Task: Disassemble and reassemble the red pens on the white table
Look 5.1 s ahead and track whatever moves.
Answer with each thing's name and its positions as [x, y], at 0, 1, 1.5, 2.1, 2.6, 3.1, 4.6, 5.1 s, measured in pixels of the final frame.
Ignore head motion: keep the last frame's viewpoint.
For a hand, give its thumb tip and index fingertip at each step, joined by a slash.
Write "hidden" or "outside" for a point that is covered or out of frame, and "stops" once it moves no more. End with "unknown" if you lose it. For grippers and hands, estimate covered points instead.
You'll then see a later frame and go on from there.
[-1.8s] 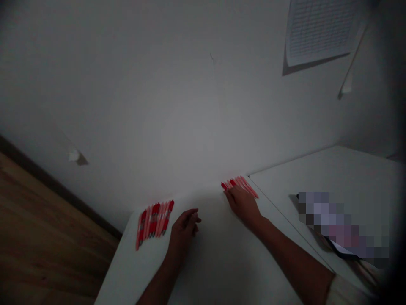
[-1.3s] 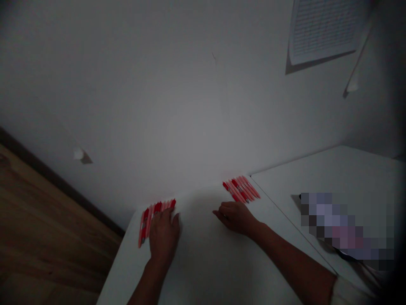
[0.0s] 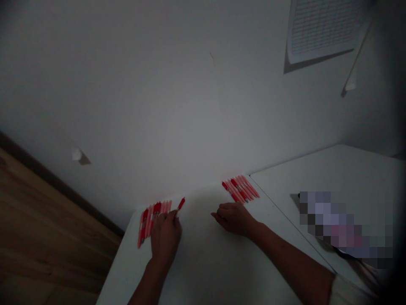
red pen: [177, 211] [201, 216] [201, 224] [203, 222] [204, 222] [204, 221] [207, 219] [207, 220]
left hand: [176, 218]/[176, 211] [199, 218]/[193, 210] [191, 212]/[195, 208] [192, 212]/[196, 211] [193, 212]/[195, 208] [193, 213]/[194, 207] [196, 216]/[194, 212] [197, 216]/[196, 217]
right hand: [214, 215]/[222, 220] [211, 217]/[207, 214] [206, 231]/[201, 236] [205, 225]/[204, 230] [204, 225]/[203, 230] [205, 223]/[203, 229] [210, 222]/[208, 224] [210, 222]/[208, 223]

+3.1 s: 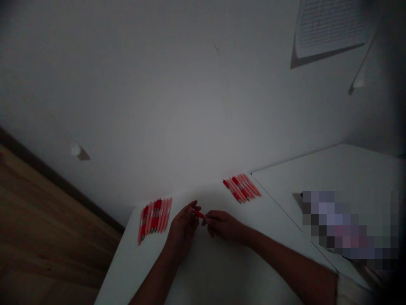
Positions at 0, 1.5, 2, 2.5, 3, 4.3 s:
red pen: [205, 219] [208, 217] [208, 218] [209, 218] [210, 215] [212, 210]
red rubber pen grip: [200, 215] [202, 215] [203, 216] [204, 217] [204, 214] [206, 207]
left hand: [194, 210]/[195, 205] [197, 213]/[195, 210] [198, 213]/[197, 214] [199, 216]/[199, 213] [198, 214]/[197, 211] [190, 218]/[191, 219]
right hand: [205, 221]/[204, 227] [211, 220]/[209, 222] [211, 220]/[209, 221] [211, 220]/[209, 221] [213, 219]/[211, 219] [214, 212]/[213, 213]

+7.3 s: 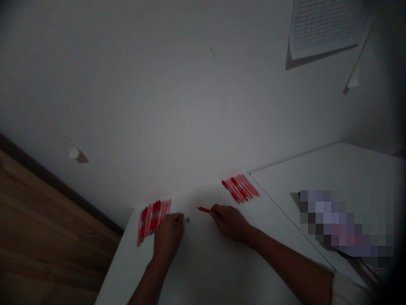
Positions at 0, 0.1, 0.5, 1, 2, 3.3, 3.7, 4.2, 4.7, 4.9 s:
red rubber pen grip: [204, 209] [204, 209] [204, 210] [202, 217] [198, 214] [184, 215] [185, 217] stops
left hand: [181, 218]/[184, 216] [179, 217]/[182, 213] [178, 211]/[180, 203] [198, 222]/[199, 209] [194, 217]/[195, 213] [181, 218]/[182, 214] [179, 216]/[180, 212] [180, 212]/[181, 206] [195, 217]/[195, 209] [196, 216]/[197, 215]

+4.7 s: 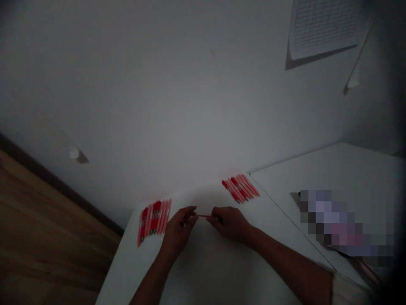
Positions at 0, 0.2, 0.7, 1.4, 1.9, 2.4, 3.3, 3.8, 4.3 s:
thin red ink refill: [204, 216] [204, 217] [203, 216] [193, 212] [180, 207] [188, 209] [192, 211] stops
left hand: [196, 217]/[196, 209] [196, 217]/[197, 216] [195, 216]/[197, 216] [181, 207]/[182, 213] [171, 206]/[172, 209] [180, 214]/[180, 214] [200, 223]/[202, 218] [200, 228]/[204, 225] [201, 227]/[203, 229]
right hand: [210, 219]/[215, 221] [209, 220]/[215, 221] [209, 218]/[215, 221] [211, 216]/[216, 219] [212, 212]/[218, 215] [211, 213]/[217, 216] [209, 222]/[208, 219] [210, 227]/[207, 224] [209, 228]/[207, 225]

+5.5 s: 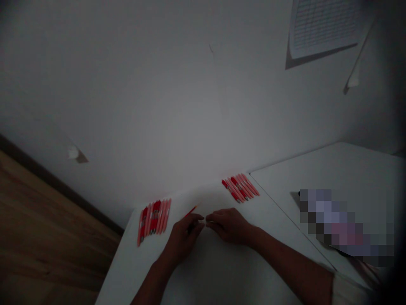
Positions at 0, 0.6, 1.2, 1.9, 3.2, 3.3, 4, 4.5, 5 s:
red pen: [208, 221] [208, 221] [210, 218] [212, 215] [210, 219] [211, 220] [211, 207] [210, 204] [212, 202]
left hand: [202, 224]/[204, 222] [200, 221]/[200, 233] [195, 218]/[197, 223] [179, 214]/[180, 211] [206, 224]/[207, 215] [206, 225]/[209, 219] [203, 219]/[201, 217] [205, 219]/[205, 216] [205, 219]/[206, 216]
right hand: [209, 226]/[207, 223] [208, 226]/[205, 223] [209, 221]/[207, 219] [210, 217]/[208, 214] [207, 227]/[203, 206] [208, 229]/[201, 209] [213, 201]/[210, 197] [207, 211]/[204, 207] [209, 207]/[207, 206]

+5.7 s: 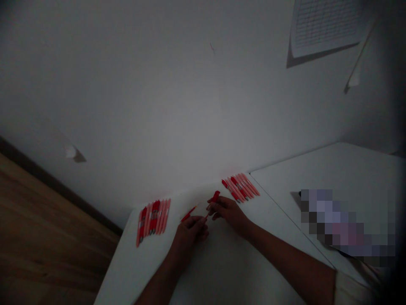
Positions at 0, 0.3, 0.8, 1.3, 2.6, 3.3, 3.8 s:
red pen: [213, 199] [215, 200] [218, 206] hidden hidden hidden [221, 206]
left hand: [207, 219]/[207, 222] [210, 222]/[209, 227] [207, 221]/[206, 225] [205, 220]/[206, 222] [200, 218]/[201, 218] [200, 218]/[201, 215] [159, 207]/[161, 224]
right hand: [212, 203]/[209, 204] [214, 205]/[214, 201] [217, 211]/[216, 202] [212, 216]/[205, 210] [218, 213]/[209, 213] [218, 208]/[215, 200] [239, 185]/[238, 201]

